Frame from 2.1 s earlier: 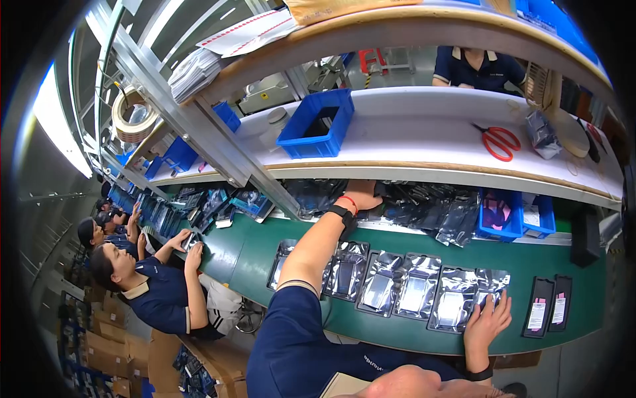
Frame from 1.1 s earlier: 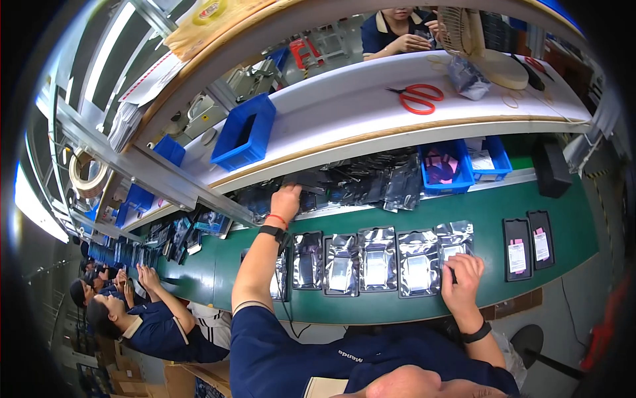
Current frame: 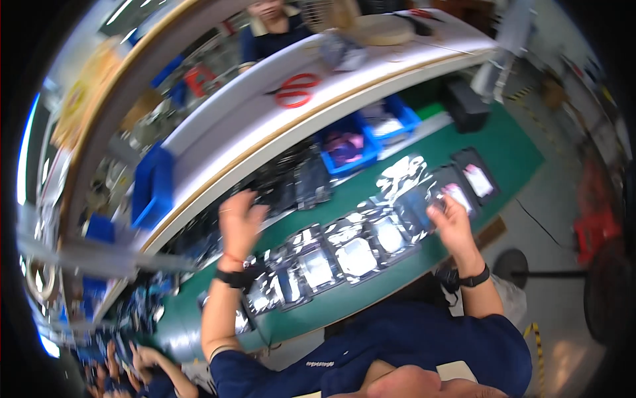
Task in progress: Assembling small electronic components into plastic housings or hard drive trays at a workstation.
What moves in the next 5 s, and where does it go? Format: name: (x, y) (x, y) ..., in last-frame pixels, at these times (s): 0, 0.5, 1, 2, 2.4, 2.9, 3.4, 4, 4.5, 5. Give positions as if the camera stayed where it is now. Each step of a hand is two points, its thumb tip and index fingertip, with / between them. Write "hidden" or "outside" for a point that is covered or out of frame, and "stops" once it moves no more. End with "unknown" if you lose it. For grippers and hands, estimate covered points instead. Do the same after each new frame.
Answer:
silver anti-static bag: (412, 194) (457, 193) (448, 195) (427, 207) (383, 240) (299, 277) (238, 307) stops
silver anti-static bag: hidden hidden (226, 212) (452, 178) (416, 208) (328, 257) (260, 287) stops
black tray with silver bag: (388, 231) (388, 231) (388, 231) (385, 230) (344, 259) (272, 293) (217, 319) stops
black tray with silver bag: (353, 249) (353, 249) (353, 249) (352, 250) (314, 274) (251, 304) (201, 328) stops
black tray with silver bag: (314, 261) (314, 261) (314, 261) (308, 256) (276, 280) (224, 309) (184, 329) stops
black tray with silver bag: (287, 280) (287, 280) (287, 280) (283, 282) (247, 294) (207, 319) (172, 334) (177, 334) stops
black tray with silver bag: (261, 289) (261, 289) (261, 289) (249, 290) (224, 304) (189, 322) (160, 331) (164, 327) stops
black tray with silver bag: (229, 316) (229, 316) (229, 316) (229, 316) (229, 316) (177, 341) hidden hidden hidden hidden
black tray with white label: (454, 191) (454, 191) (454, 191) (438, 237) (387, 282) (289, 321) (230, 334) hidden hidden hidden
black tray with white label: (476, 176) (476, 176) (476, 176) (465, 194) (431, 230) (348, 277) (272, 310) hidden hidden hidden
left hand: (264, 211)/(255, 198) (221, 190)/(213, 186) (204, 213)/(204, 207) (372, 273)/(348, 248) (294, 293)/(265, 289) (194, 327)/(188, 341) (170, 337)/(165, 341) (242, 284)/(231, 262) (416, 273)/(425, 243) (454, 177)/(449, 169)
right hand: (429, 212)/(426, 200) (465, 211)/(464, 195) (430, 209)/(432, 192) (459, 190)/(461, 167) (430, 212)/(432, 189) (347, 256)/(349, 226) (275, 290)/(275, 261) unknown

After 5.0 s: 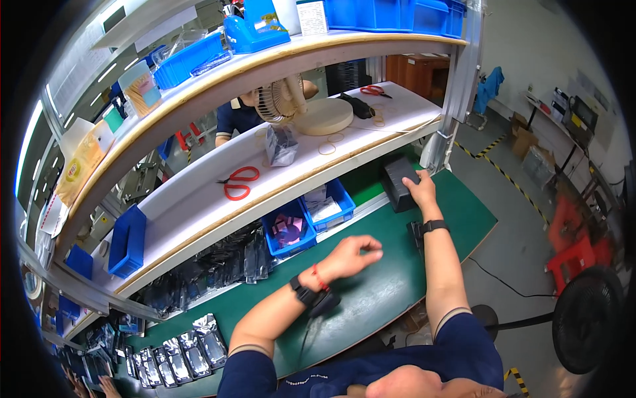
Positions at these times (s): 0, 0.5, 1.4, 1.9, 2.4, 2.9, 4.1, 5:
stack of black trays: (400, 183) (395, 189) (395, 193) (395, 193) (395, 193) (395, 193) (395, 193) (395, 200)
black plastic tray: hidden hidden (301, 296) (245, 321) (235, 339) stops
black plastic tray: hidden hidden hidden hidden (290, 309) (261, 327) stops
black plastic tray: hidden hidden hidden hidden hidden (312, 290) (288, 308) (288, 308)
black plastic tray: hidden hidden hidden hidden hidden hidden (336, 305) (323, 308)
black plastic tray: hidden hidden (295, 300) (279, 327) (281, 327) (300, 306) (368, 290) (353, 285)
left hand: (380, 255)/(378, 247) (401, 206)/(399, 208) (314, 305)/(309, 300) (258, 320)/(258, 328) (303, 311)/(296, 323) (330, 304)/(324, 311) (359, 298)/(354, 306) (409, 210)/(401, 219)
right hand: (403, 181)/(417, 174) (404, 194)/(414, 194) (314, 297)/(322, 299) (323, 294)/(329, 300) (313, 306)/(319, 311) (335, 299)/(337, 302) (401, 267)/(400, 276) (410, 209)/(416, 213)

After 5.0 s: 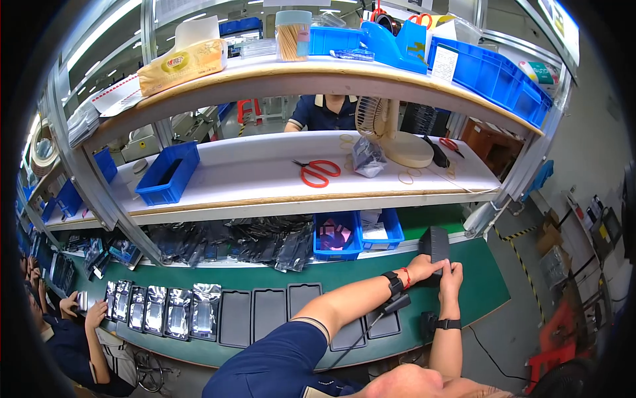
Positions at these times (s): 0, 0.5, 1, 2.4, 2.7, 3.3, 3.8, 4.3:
black plastic tray: hidden hidden (436, 287) (412, 296) stops
black plastic tray: hidden hidden hidden (442, 312) (431, 292) (423, 290) stops
black plastic tray: hidden hidden hidden hidden hidden (457, 299) (448, 281) (429, 277)
black plastic tray: hidden (421, 245) (444, 289) (489, 317) (479, 309) (500, 312) (484, 298) (465, 299)
left hand: (444, 261)/(433, 267) (426, 261)/(423, 259) (438, 304)/(433, 300) (458, 314)/(452, 306) (445, 292)/(440, 283) (470, 301)/(461, 304) (462, 304)/(457, 271) (449, 304)/(457, 282)
right hand: (444, 261)/(448, 267) (473, 249)/(474, 252) (440, 301)/(442, 305) (500, 325)/(493, 329) (488, 318)/(482, 322) (502, 317)/(497, 322) (486, 314)/(484, 316) (467, 314)/(465, 318)

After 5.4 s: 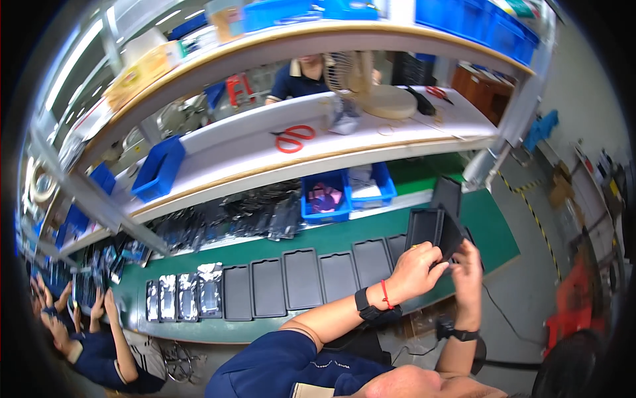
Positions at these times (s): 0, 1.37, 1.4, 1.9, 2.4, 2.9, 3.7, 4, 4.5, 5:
black plastic tray: (397, 249) (398, 254) (393, 253) (372, 256) stops
black plastic tray: (424, 231) (446, 250) stops
black plastic tray: (450, 235) (470, 237) stops
black plastic tray: (469, 249) (500, 238) (494, 235) (485, 236) stops
bunch of pink films: hidden hidden hidden hidden hidden hidden (330, 196) (333, 186) (267, 286) (218, 312)
left hand: (443, 266)/(435, 264) (425, 303)/(430, 272) (423, 303)/(428, 272) (396, 306)/(407, 276) (246, 314)/(251, 290) (224, 336)/(222, 323) (144, 262)/(138, 251) (241, 301)/(244, 297) (259, 289)/(279, 287) (213, 315)/(227, 310)
right hand: (458, 261)/(464, 245) (504, 249)/(513, 241) (501, 247)/(510, 239) (492, 250)/(501, 242) (347, 203)/(341, 189) (326, 194)/(320, 176) (332, 195)/(324, 188) (339, 185)/(338, 176) (267, 281)/(263, 267) (217, 272)/(212, 267)

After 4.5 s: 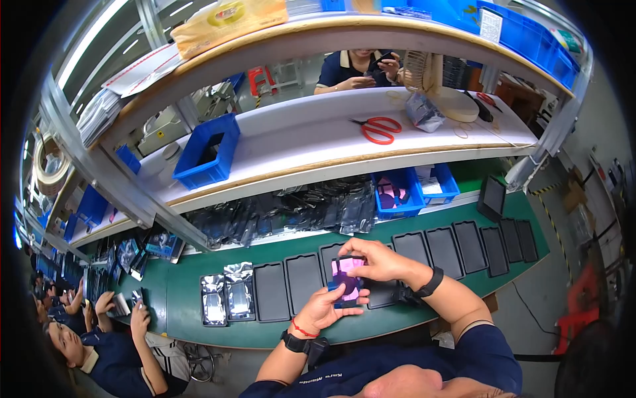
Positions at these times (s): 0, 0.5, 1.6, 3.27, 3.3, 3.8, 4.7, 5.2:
bunch of pink films: (347, 280) (281, 308) (259, 298) (371, 259) (373, 258) (403, 249) (441, 247) (452, 244)
pink film: hidden (283, 268) (272, 287) stops
pink film: hidden hidden hidden hidden hidden (450, 252) (413, 268) (413, 268)
pink film: hidden hidden hidden hidden hidden hidden (498, 248) (476, 263)
left hand: (339, 283)/(358, 281) (277, 311)/(290, 305) (268, 297)/(266, 291) (382, 263)/(384, 259) (384, 263)/(385, 259) (414, 258)/(414, 253) (445, 249)/(450, 249) (458, 250)/(460, 250)
right hand: (349, 274)/(344, 259) (282, 264)/(275, 257) (305, 277)/(303, 269) (417, 252)/(420, 241) (418, 250)/(423, 239) (447, 245)/(457, 236) (494, 248)/(498, 248) (506, 237)/(506, 239)

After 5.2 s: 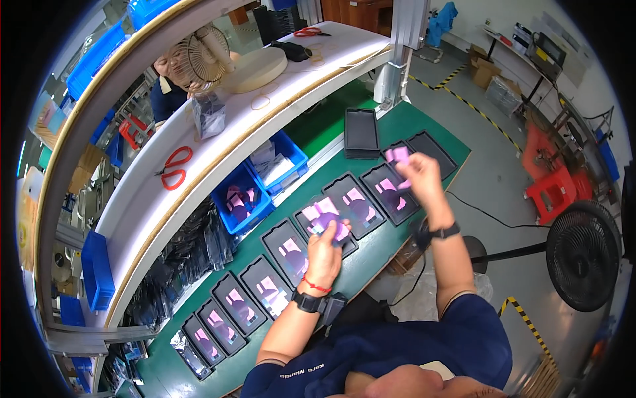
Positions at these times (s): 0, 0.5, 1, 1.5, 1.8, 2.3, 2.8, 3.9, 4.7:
black plastic tray: (434, 152) (434, 152) (428, 155) (413, 173) stops
bunch of pink films: (325, 219) (339, 215) (234, 197) (242, 200) (242, 200) (242, 200) (242, 200) hidden hidden
pink film: (399, 164) (387, 190) stops
pink film: hidden (359, 202) (432, 154) (417, 170) stops
stack of white paper labels: (274, 169) (274, 169) (274, 169) (274, 169) (274, 169) (275, 167) (272, 164) (206, 367) (200, 368)
white paper label: hidden hidden hidden hidden hidden hidden hidden (190, 329) (185, 351)
left hand: (335, 222)/(340, 219) (348, 223)/(348, 221) (241, 202)/(221, 191) (261, 227)/(245, 207) (275, 271)/(268, 258) (249, 310)/(246, 303) (256, 315)/(254, 308) (210, 361)/(205, 350) (210, 358)/(204, 351)
right hand: (396, 169)/(398, 170) (367, 196)/(370, 196) (436, 160)/(441, 145) (417, 169)/(428, 155) (293, 164)/(302, 148) (279, 170)/(284, 150) (279, 171)/(277, 152) (191, 323)/(197, 319) (209, 346)/(209, 341)

